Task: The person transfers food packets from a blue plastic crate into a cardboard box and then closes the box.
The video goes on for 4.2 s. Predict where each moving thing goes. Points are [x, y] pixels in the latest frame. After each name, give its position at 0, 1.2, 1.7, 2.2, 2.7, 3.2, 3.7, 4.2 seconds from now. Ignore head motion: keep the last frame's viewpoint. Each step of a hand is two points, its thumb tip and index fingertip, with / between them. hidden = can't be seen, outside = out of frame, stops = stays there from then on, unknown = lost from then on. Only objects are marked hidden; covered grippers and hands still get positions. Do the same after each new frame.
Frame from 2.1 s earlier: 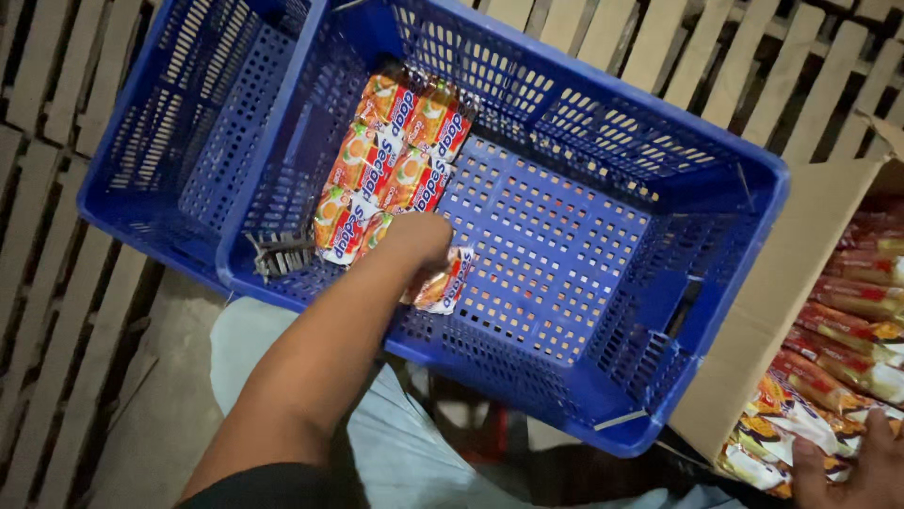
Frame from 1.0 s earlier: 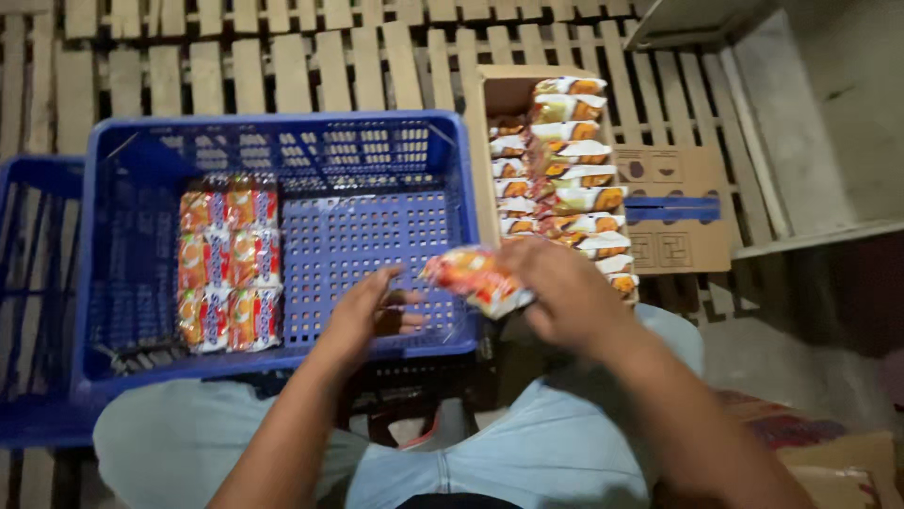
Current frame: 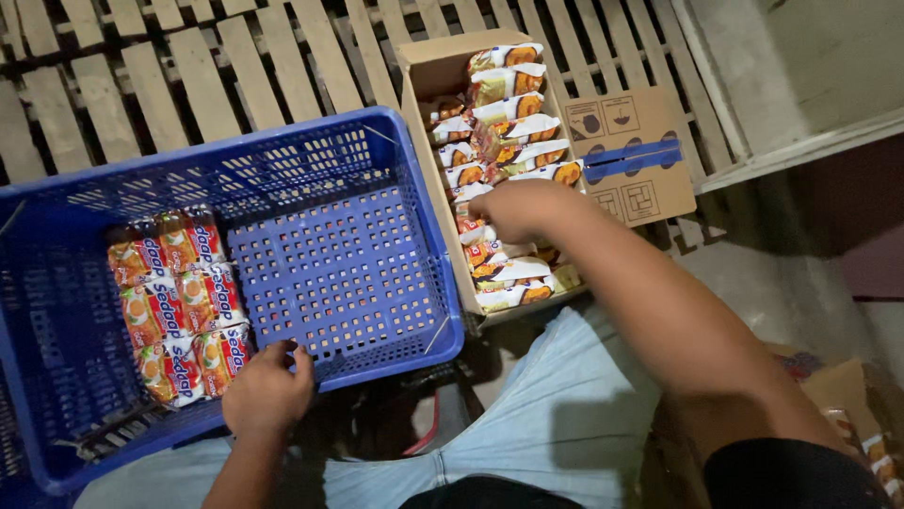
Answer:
Sedaap noodle packet: [189, 242] [189, 242] [196, 231] [233, 226] [323, 285] [475, 275] [473, 166] [459, 199]
left hand: [301, 357]/[294, 358] [194, 292]/[190, 285] [228, 245]/[188, 245] [246, 239]/[189, 204] [339, 302]/[302, 254] [345, 338]/[342, 320] [314, 351]/[308, 351] [311, 351]/[306, 352]
right hand: [507, 225]/[473, 218] [557, 243]/[575, 191] unknown

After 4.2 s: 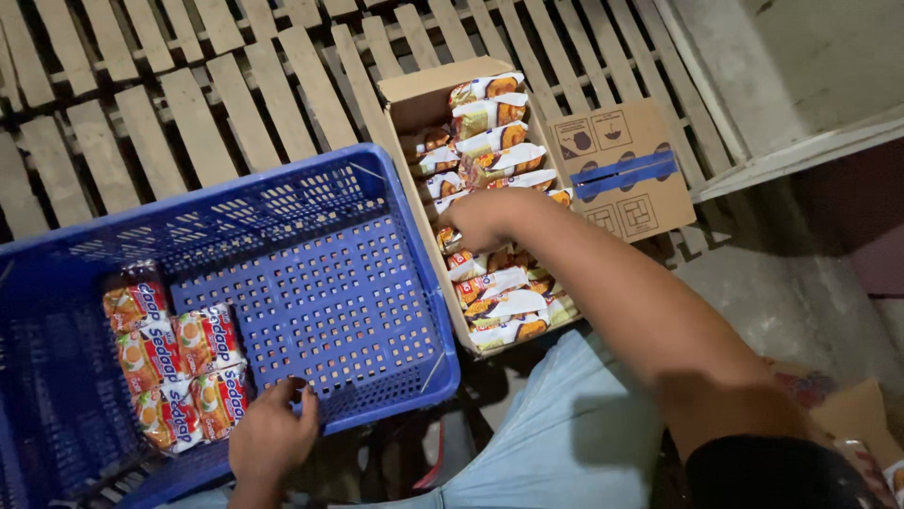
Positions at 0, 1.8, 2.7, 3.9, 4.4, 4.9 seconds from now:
Sedaap noodle packet: [208, 338] [229, 335] [348, 303] [442, 204] [458, 232] hidden
left hand: [309, 397]/[305, 396] [215, 343]/[211, 326] [325, 311]/[310, 248] [313, 395]/[307, 393] [318, 393]/[306, 389] [277, 385]/[284, 369]
right hand: [477, 241]/[440, 232] [604, 203]/[598, 189] [516, 312]/[537, 257] [463, 225]/[437, 208] [483, 224]/[473, 195] [551, 267]/[563, 215]

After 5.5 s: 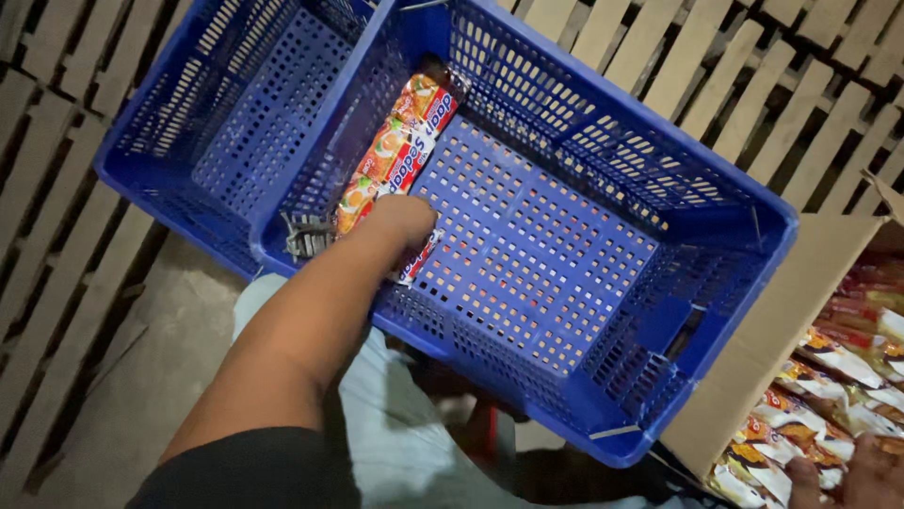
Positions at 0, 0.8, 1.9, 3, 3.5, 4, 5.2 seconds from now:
Sedaap noodle packet: [415, 254] [594, 327] outside hidden hidden hidden hidden
Sedaap noodle packet: [425, 105] [425, 105] [425, 105] [425, 105] [425, 105] [447, 87] [655, 357]
left hand: [418, 248]/[427, 235] [587, 259]/[574, 274] [482, 329]/[469, 308] [495, 340]/[486, 331] [443, 160]/[437, 151] [456, 115]/[421, 78] [645, 302]/[652, 312]
right hand: [801, 463]/[870, 445] [771, 459]/[866, 469] [872, 349]/[858, 283] [799, 438]/[879, 405] [770, 452]/[848, 426] [846, 428]/[879, 389] [659, 491]/[727, 489]

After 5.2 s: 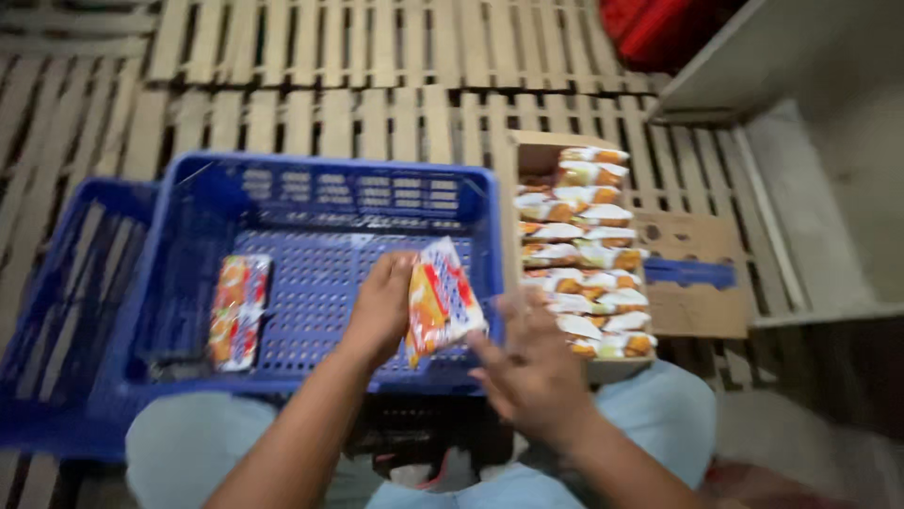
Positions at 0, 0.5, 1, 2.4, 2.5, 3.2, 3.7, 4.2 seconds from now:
Sedaap noodle packet: [442, 298] [608, 201] [545, 182] hidden hidden hidden hidden hidden
Sedaap noodle packet: [242, 284] [242, 284] [242, 284] [242, 284] [242, 284] [304, 276] [356, 240] [431, 279]
left hand: [407, 266]/[424, 273] [377, 362]/[361, 357] [368, 361]/[357, 360] [374, 348]/[375, 353] [331, 311]/[334, 311] [307, 290]/[282, 276] [361, 240]/[339, 225] [404, 247]/[397, 259]
right hand: [479, 377]/[485, 335] [622, 247]/[630, 210] [560, 201]/[550, 175] [595, 335]/[607, 284] [599, 333]/[611, 282] [620, 349]/[634, 300] [594, 338]/[603, 291] [503, 346]/[510, 308]

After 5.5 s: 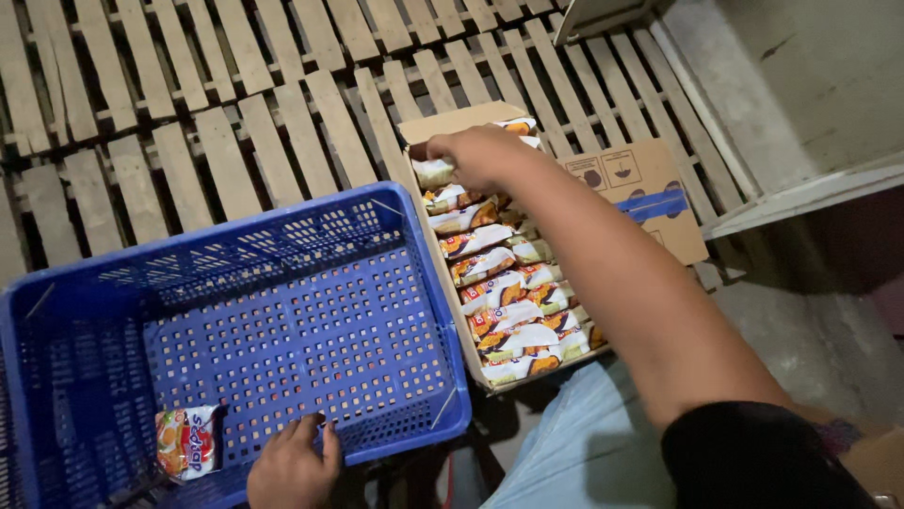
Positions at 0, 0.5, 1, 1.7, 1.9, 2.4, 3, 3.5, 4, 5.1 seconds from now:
Sedaap noodle packet: [186, 441] [186, 441] [186, 441] [206, 427] [212, 389] [315, 371] [477, 356] [470, 126] [433, 147] [441, 141]
left hand: [331, 432]/[323, 427] [336, 437]/[333, 439] [242, 408]/[233, 400] [202, 450]/[205, 437] [218, 392]/[219, 393] [279, 351]/[300, 356] [394, 443]/[365, 411] [403, 461]/[359, 459] [405, 460]/[360, 462] [441, 202]/[440, 193]
right hand: [472, 186]/[435, 170] [486, 217]/[476, 179] [540, 351]/[540, 293] [559, 342]/[579, 266] [541, 345]/[560, 272] [517, 368]/[521, 316] [541, 378]/[513, 337] [516, 148]/[492, 105] [448, 170]/[425, 134] [463, 145]/[450, 132]

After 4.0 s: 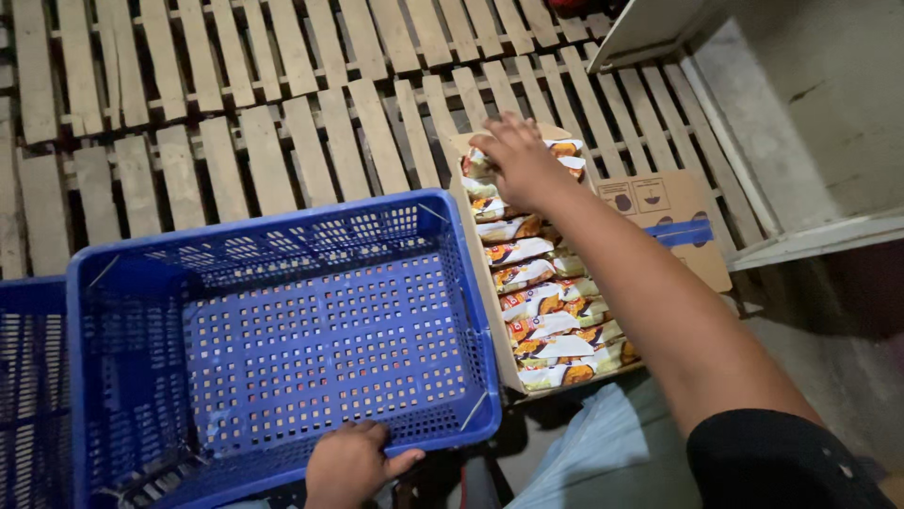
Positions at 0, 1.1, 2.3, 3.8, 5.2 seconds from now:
cardboard box: [544, 266] [544, 266] [544, 266] [545, 280] [619, 250]
left hand: [422, 461]/[376, 460] [478, 212]/[478, 203] [527, 211]/[498, 163] [507, 170]/[488, 162] [511, 210]/[500, 213]
right hand: [491, 182]/[472, 147] [505, 160]/[494, 147] [667, 303]/[665, 284] [535, 388]/[544, 377] [723, 298]/[716, 276]

